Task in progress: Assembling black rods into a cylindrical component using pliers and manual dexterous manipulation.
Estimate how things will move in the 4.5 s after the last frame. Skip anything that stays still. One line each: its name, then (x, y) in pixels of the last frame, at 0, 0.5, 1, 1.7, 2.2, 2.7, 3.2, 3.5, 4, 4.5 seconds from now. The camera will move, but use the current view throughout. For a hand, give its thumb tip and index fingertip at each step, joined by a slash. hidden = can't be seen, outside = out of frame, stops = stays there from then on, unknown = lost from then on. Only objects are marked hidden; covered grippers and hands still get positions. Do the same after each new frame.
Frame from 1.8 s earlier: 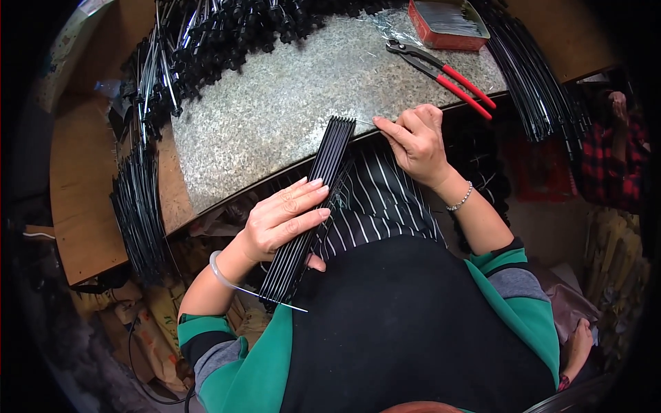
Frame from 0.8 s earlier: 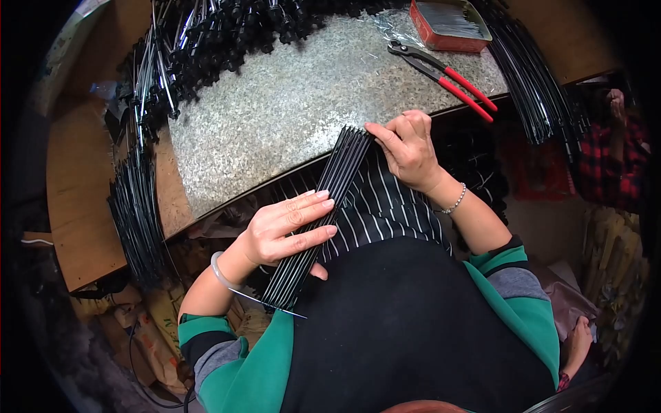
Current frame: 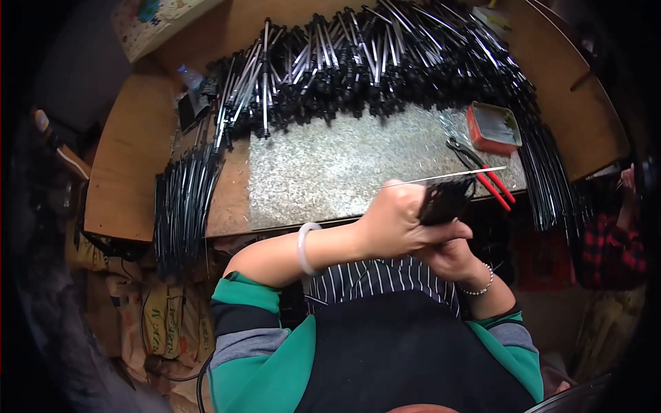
bundle of black umbrella ribs: (444, 204) (451, 208) (443, 214) (454, 219) (430, 208) (415, 208) (404, 206) (400, 206) (402, 204) (404, 201)
metal umbrella shaft with black ends: (265, 77) (267, 76) (191, 85) (354, 153) (362, 214) (376, 215) (378, 218) (380, 215) (387, 212) (391, 206)
left hand: (449, 242)/(451, 220) (272, 130)/(257, 128) unknown
right hand: (418, 258)/(411, 221) (431, 225)/(416, 215) (430, 228)/(414, 220) (444, 232)/(432, 223) (419, 219)/(403, 213) (409, 218)/(392, 216) (400, 215)/(385, 215) (394, 211)/(380, 208) (396, 211)/(385, 200) (394, 205)/(395, 189)

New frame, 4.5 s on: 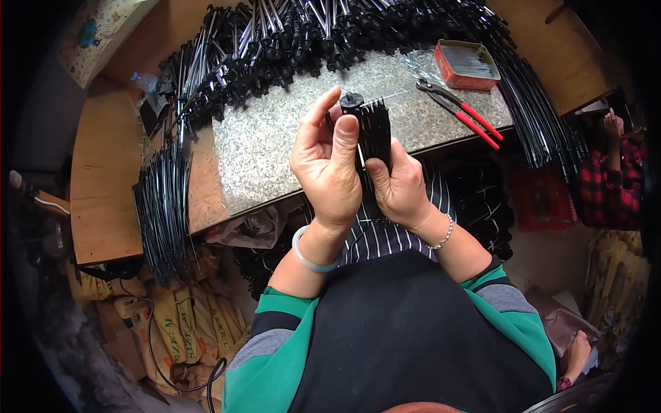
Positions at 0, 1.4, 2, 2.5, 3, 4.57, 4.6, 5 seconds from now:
bundle of black umbrella ribs: (375, 155) (374, 162) (370, 170) (370, 169) (349, 183) (328, 156) stops
metal umbrella shaft with black ends: (362, 163) (367, 165) (367, 169) (367, 169) (348, 181) (328, 154) stops
red-handled pliers: (460, 109) (460, 109) (460, 109) (460, 109) (460, 109) (409, 144) stops
left hand: (321, 116)/(338, 93) (345, 130)/(346, 104) (333, 134)/(358, 108) (326, 131)/(357, 109) (387, 160)/(371, 133) (346, 131)/(347, 123) (347, 131)/(347, 123) (351, 133)/(352, 127)
right hand: (365, 161)/(366, 144) (378, 156)/(383, 141) (379, 161)/(379, 156) (376, 159)/(372, 156) (385, 198)/(387, 147) (447, 171)/(451, 150) (448, 172)/(451, 151) (452, 177)/(457, 157)

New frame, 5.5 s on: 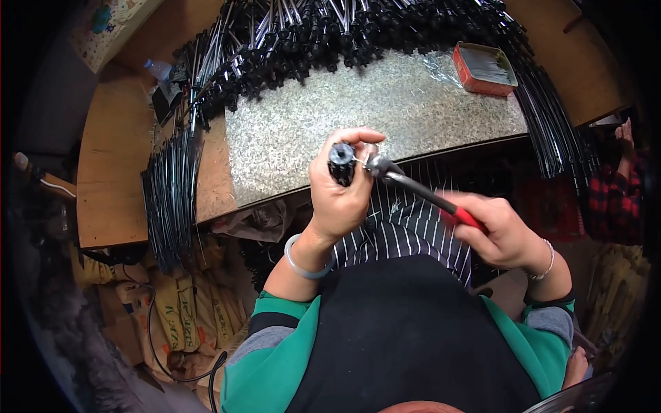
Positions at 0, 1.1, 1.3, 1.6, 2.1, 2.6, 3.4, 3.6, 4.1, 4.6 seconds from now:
bundle of black umbrella ribs: (343, 176) (346, 172) (347, 174) (362, 179) (359, 165) (413, 84) (357, 75) (372, 84) (399, 91) (381, 84)
metal umbrella shaft with black ends: (343, 171) (346, 169) (347, 170) (362, 176) (377, 180) (422, 56) (345, 50) (352, 53) (392, 62) (381, 35)
red-handled pliers: (426, 193) (415, 183) (416, 182) (434, 176) (465, 107) stops
left hand: (376, 150)/(376, 135) (376, 148)/(376, 134) (379, 148)/(377, 135) (387, 152)/(387, 127) (283, 98)/(319, 73) (409, 98)/(393, 58) (340, 55)/(327, 27) (345, 57)/(334, 34) (389, 51)/(370, 7) (384, 46)/outside
right hand: (451, 248)/(440, 216) (443, 222)/(428, 172) (444, 216)/(429, 176) (466, 205)/(472, 185) (442, 140)/(454, 98) (373, 102)/(365, 70) (339, 109)/(351, 77) (362, 105)/(393, 61) (406, 73)/(409, 28) (393, 68)/(390, 51)

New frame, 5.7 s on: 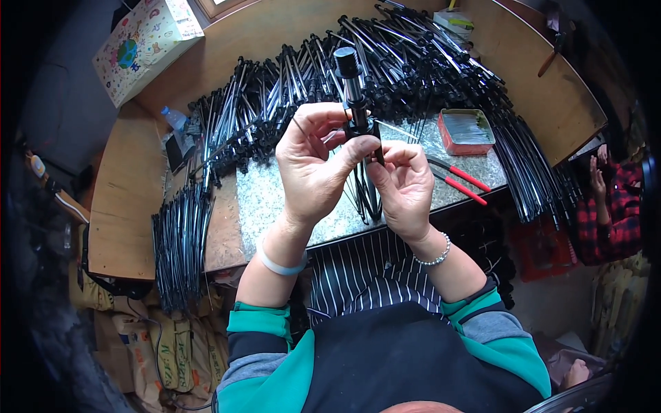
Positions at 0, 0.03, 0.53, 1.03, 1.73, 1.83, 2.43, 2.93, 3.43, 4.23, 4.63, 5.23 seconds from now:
bundle of black umbrella ribs: (367, 178) (366, 177) (374, 178) (371, 186) (370, 186) (371, 187) (367, 186) (375, 176) (382, 186) (382, 190) (379, 186) (371, 192)
metal umbrella shaft with black ends: (359, 130) (359, 130) (357, 146) (356, 158) (355, 152) (358, 151) (354, 147) (360, 135) (378, 142) (378, 144) (375, 140) (359, 149)
left hand: (372, 145)/(345, 114) (371, 146)/(346, 113) (365, 160)/(350, 123) (369, 172)/(349, 136) (369, 163)/(341, 136) (372, 164)/(342, 136) (374, 160)/(337, 137) (389, 145)/(352, 117) (373, 175)/(291, 84) (381, 155)/(344, 85) (383, 156)/(358, 89) (383, 171)/(373, 137)
right hand: (372, 169)/(385, 156) (373, 170)/(385, 158) (384, 181)/(384, 164) (376, 195)/(376, 168) (378, 179)/(378, 157) (379, 179)/(379, 157) (376, 181)/(377, 155) (370, 175)/(380, 140) (388, 173)/(375, 143) (388, 176)/(367, 145) (379, 171)/(365, 145) (380, 192)/(371, 177)

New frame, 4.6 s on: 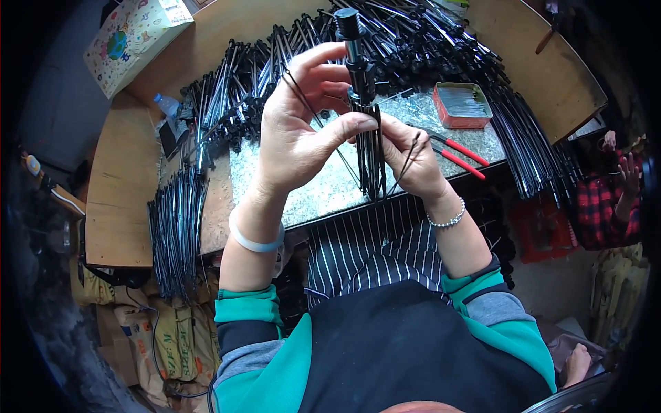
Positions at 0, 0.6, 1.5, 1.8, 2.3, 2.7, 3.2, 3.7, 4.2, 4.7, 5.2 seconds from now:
bundle of black umbrella ribs: (370, 153) (360, 158) (366, 154) (368, 153) (350, 143) (351, 140) (360, 141) (360, 144) (340, 173) (357, 226) (376, 246)
metal umbrella shaft with black ends: (364, 106) (347, 115) (356, 106) (353, 105) (349, 111) (334, 124) (336, 115) (335, 119) (304, 151) (342, 219) (373, 238)
left hand: (371, 119)/(343, 53) (372, 134)/(360, 100) (366, 117)/(363, 71) (367, 116)/(357, 63) (378, 127)/(356, 76) (355, 118)/(339, 76) (349, 110)/(315, 61) (356, 110)/(320, 61) (314, 121)/(287, 90) (359, 205)/(361, 187) (387, 224)/(383, 194)
right hand: (370, 140)/(355, 113) (371, 159)/(362, 145) (367, 155)/(372, 138) (368, 155)/(375, 134) (363, 158)/(370, 142) (356, 162)/(366, 143) (346, 157)/(357, 144) (349, 162)/(359, 149) (350, 197)/(363, 169) (368, 246)/(382, 199) (388, 234)/(388, 241)

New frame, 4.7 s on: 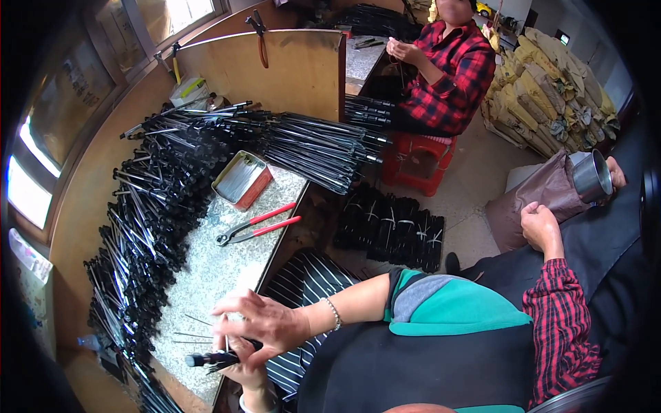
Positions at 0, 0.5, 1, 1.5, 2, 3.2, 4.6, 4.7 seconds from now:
bundle of black umbrella ribs: (236, 353) (262, 352) (226, 358) (225, 349) (226, 355) (224, 357) (232, 328) (234, 317)
metal umbrella shaft with black ends: (222, 358) (256, 349) (213, 354) (212, 341) (212, 348) (213, 352) (264, 328) (267, 320)
red-handled pliers: (257, 226) (257, 226) (251, 223) (240, 305) (250, 309) (255, 332) (243, 248) (243, 248)
left hand: (228, 337)/(222, 321) (260, 329)/(238, 312) (213, 335)/(211, 318) (209, 324)/(208, 311) (214, 330)/(213, 316) (217, 335)/(215, 318) (306, 339)/(301, 311) (313, 342)/(307, 316)
right hand: (245, 364)/(224, 331) (254, 343)/(260, 346) (277, 226)/(275, 216) (273, 293)/(251, 286) (291, 305)/(284, 294) (297, 331)/(250, 316) (250, 313)/(253, 320) (251, 308)/(249, 315)

